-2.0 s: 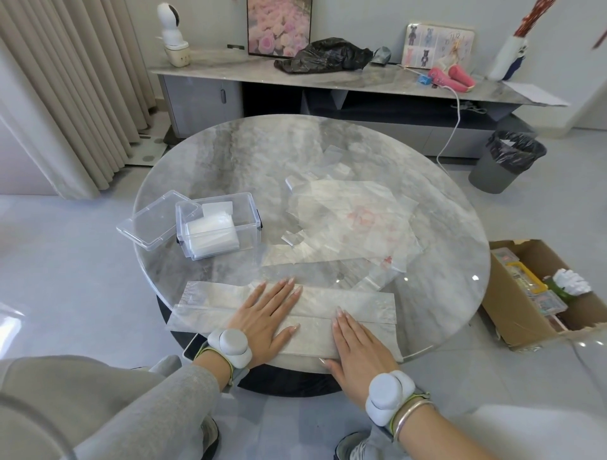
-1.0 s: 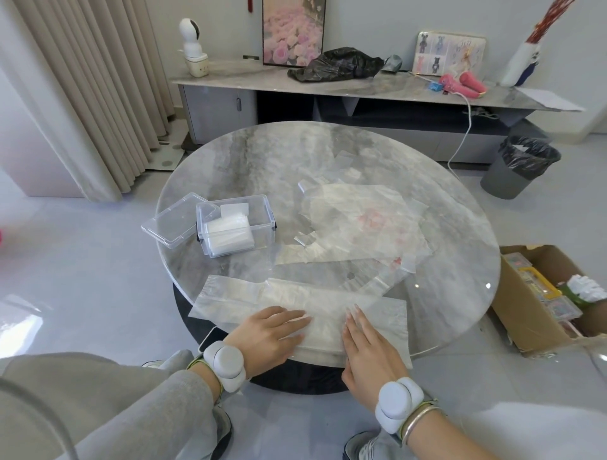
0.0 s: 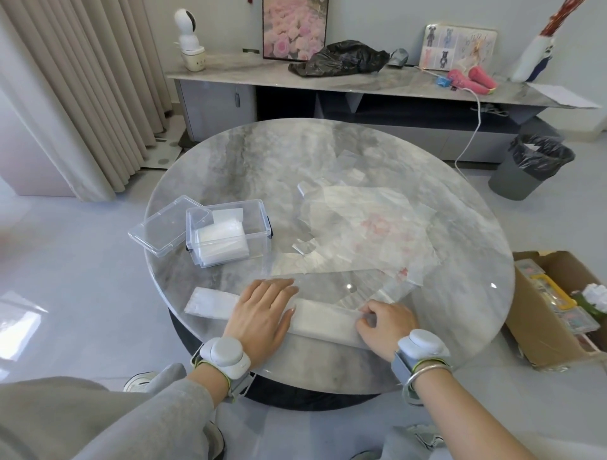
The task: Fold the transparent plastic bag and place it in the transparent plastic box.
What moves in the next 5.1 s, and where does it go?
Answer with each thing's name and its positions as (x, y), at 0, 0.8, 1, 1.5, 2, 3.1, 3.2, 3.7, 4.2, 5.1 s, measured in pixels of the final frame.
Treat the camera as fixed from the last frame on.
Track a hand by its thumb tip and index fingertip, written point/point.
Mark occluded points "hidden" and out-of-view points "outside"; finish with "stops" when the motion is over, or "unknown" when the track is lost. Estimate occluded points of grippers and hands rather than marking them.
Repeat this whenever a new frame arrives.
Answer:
transparent plastic bag: (303, 319) (305, 321) (305, 322) (306, 320) (312, 321) (309, 314) (309, 310) (311, 298) (314, 282) (314, 302)
left hand: (290, 306)/(295, 289) (304, 344)/(313, 305) (305, 344)/(313, 306) (305, 347)/(313, 306) (306, 344)/(313, 304) (309, 340)/(315, 301) (306, 312)/(308, 282) (295, 300)/(297, 290) (302, 296)/(302, 294) (299, 303)/(298, 295)
right hand: (358, 314)/(358, 311) (359, 309)/(358, 308) (358, 313)/(359, 312) (308, 340)/(323, 314) (376, 323)/(405, 309) (398, 298)/(409, 286) (396, 284)/(406, 271) (372, 231)/(375, 209) (383, 280)/(383, 225) (337, 356)/(320, 353)

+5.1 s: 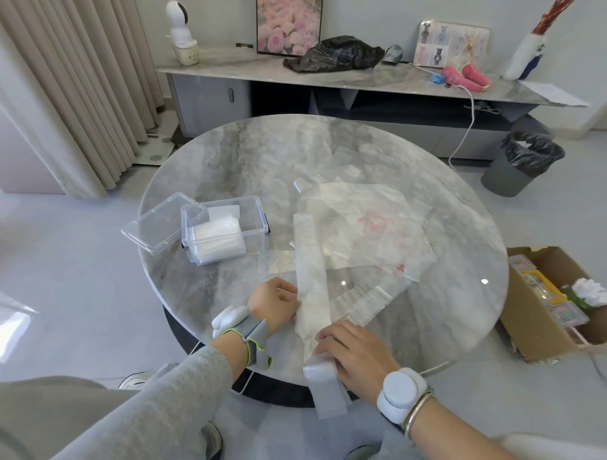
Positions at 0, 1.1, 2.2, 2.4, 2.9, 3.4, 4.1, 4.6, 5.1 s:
transparent plastic bag: (312, 299) (315, 282) (315, 281) (314, 280) (313, 279) (306, 295) (309, 304) stops
left hand: (297, 300)/(296, 293) (309, 330)/(302, 299) (303, 334)/(308, 324) (304, 335)/(307, 322) (301, 340)/(305, 320) (285, 340)/(303, 321) (300, 342)/(291, 340) (302, 337)/(290, 335) (294, 338)/(280, 341)
right hand: (336, 353)/(319, 350) (319, 315)/(321, 318) (326, 312)/(331, 305) (321, 349)/(328, 344) (335, 341)/(323, 332) (327, 354)/(322, 355) (327, 318)/(326, 325) (316, 350)/(323, 353) (318, 348)/(322, 349)

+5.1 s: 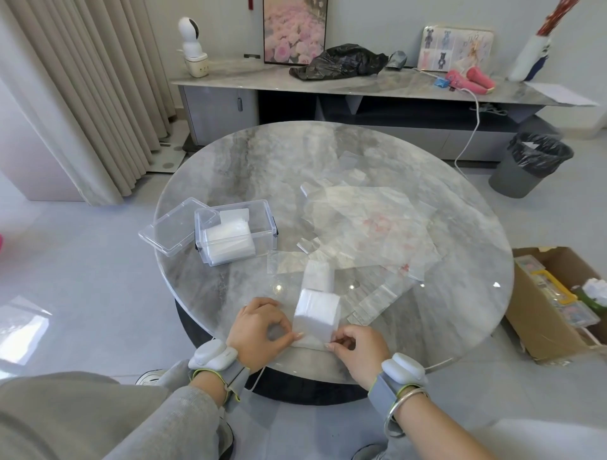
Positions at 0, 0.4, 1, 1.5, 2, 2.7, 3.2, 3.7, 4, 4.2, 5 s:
transparent plastic bag: (317, 304) (312, 306) (316, 308) (319, 309) (318, 308) (315, 311) (313, 311) (309, 320) (309, 327) (309, 330) (306, 310)
left hand: (302, 334)/(288, 337) (301, 330)/(290, 330) (306, 322)/(308, 288) (310, 332)/(315, 301) (311, 326)/(316, 293) (308, 333)/(308, 292) (308, 334)/(308, 294) (298, 377)/(304, 324) (289, 376)/(304, 337) (286, 362)/(305, 340) (298, 324)/(288, 317)
right hand: (325, 344)/(328, 344) (323, 343)/(327, 344) (323, 322)/(341, 347) (325, 321)/(336, 344) (320, 332)/(322, 346) (319, 347)/(323, 359) (339, 336)/(323, 312) (343, 366)/(322, 334) (350, 383)/(322, 346) (354, 395)/(321, 352) (313, 321)/(325, 337)

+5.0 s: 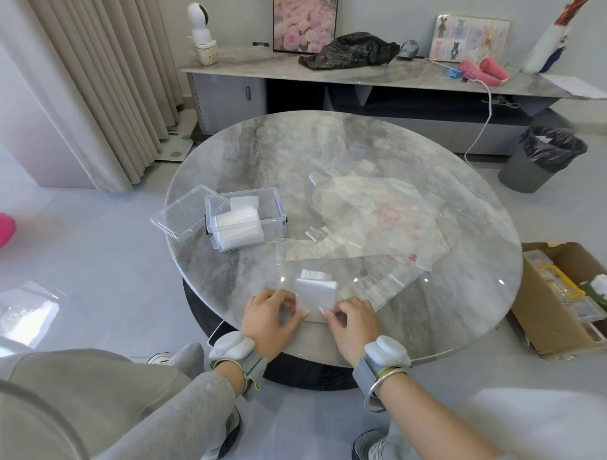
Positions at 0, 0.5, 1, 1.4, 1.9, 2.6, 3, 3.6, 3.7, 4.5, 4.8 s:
transparent plastic bag: (315, 296) (317, 295) (315, 296) (315, 298) (315, 298) (320, 296) (314, 288) (306, 284) (313, 281) (264, 221) (264, 239)
transparent plastic box: (246, 219) (246, 219) (246, 219) (246, 219) (246, 219) (246, 219) (246, 219) (246, 219) (246, 219) (268, 248) (267, 247)
left hand: (307, 309)/(297, 303) (304, 292)/(297, 297) (307, 302)/(302, 279) (308, 303)/(314, 274) (308, 301)/(311, 277) (307, 304)/(311, 276) (299, 283)/(291, 254) (287, 276)/(282, 274) (271, 260)/(263, 245) (263, 276)/(271, 260) (248, 277)/(260, 263)
right hand: (321, 308)/(333, 323) (324, 299)/(336, 274) (324, 318)/(332, 282) (324, 302)/(325, 283) (324, 307)/(326, 287) (323, 289)/(328, 305) (317, 288)/(326, 293) (314, 286)/(320, 286) (322, 282)/(325, 282) (274, 210)/(273, 207) (271, 221)/(258, 220)

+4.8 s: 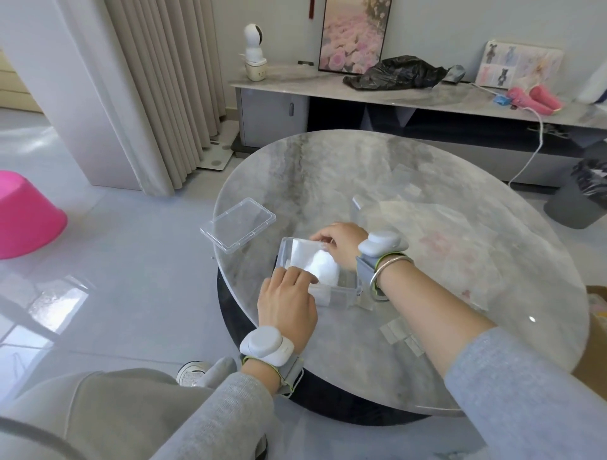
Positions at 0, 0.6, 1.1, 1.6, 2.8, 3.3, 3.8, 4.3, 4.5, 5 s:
transparent plastic bag: (314, 261) (308, 260) (316, 268) (307, 266) (404, 262) stops
transparent plastic box: (318, 269) (316, 268) (321, 269) (313, 266) (413, 264) stops
transparent plastic bag: (425, 244) (425, 244) (425, 244) (425, 244) (425, 244) (430, 250) (435, 269) (427, 268) (421, 276) (423, 286)
left hand: (299, 299)/(312, 286) (292, 305)/(300, 293) (290, 287)/(305, 270) (280, 282)/(290, 268) (361, 294)/(373, 271) (396, 299)/(401, 281) (400, 308)/(407, 301) (383, 301)/(399, 294) (371, 301)/(393, 275) (343, 287)/(358, 262)
right hand: (324, 243)/(310, 240) (322, 254)/(309, 249) (326, 272)/(312, 270) (302, 271)/(308, 280) (406, 329)/(415, 298) (420, 307)/(419, 281) (412, 311)/(401, 292) (433, 316)/(427, 279) (444, 313)/(430, 299) (444, 319)/(429, 308)

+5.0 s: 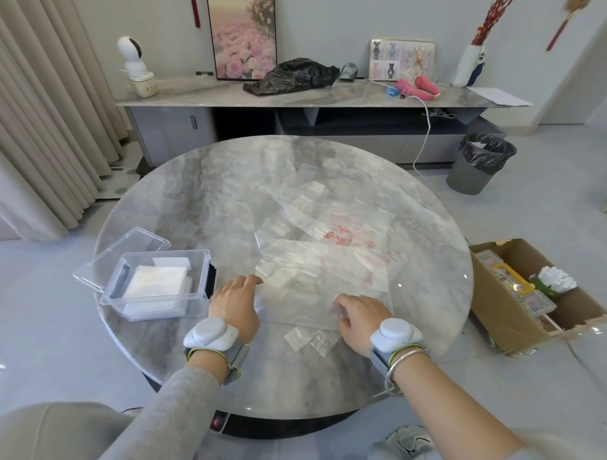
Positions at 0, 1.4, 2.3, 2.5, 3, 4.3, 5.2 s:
transparent plastic bag: (321, 283) (320, 297) (323, 300) (322, 301) (321, 300) (320, 340) (306, 332)
left hand: (243, 303)/(258, 273) (298, 334)/(296, 312) (266, 344)/(290, 315) (262, 328)/(273, 306) (296, 318)/(298, 332) (274, 294)/(276, 270) (277, 331)/(279, 300)
right hand: (343, 312)/(331, 303) (336, 334)/(340, 305) (332, 327)/(333, 317) (335, 327)/(333, 319) (335, 323)/(332, 319) (312, 333)/(300, 320) (324, 327)/(311, 296)

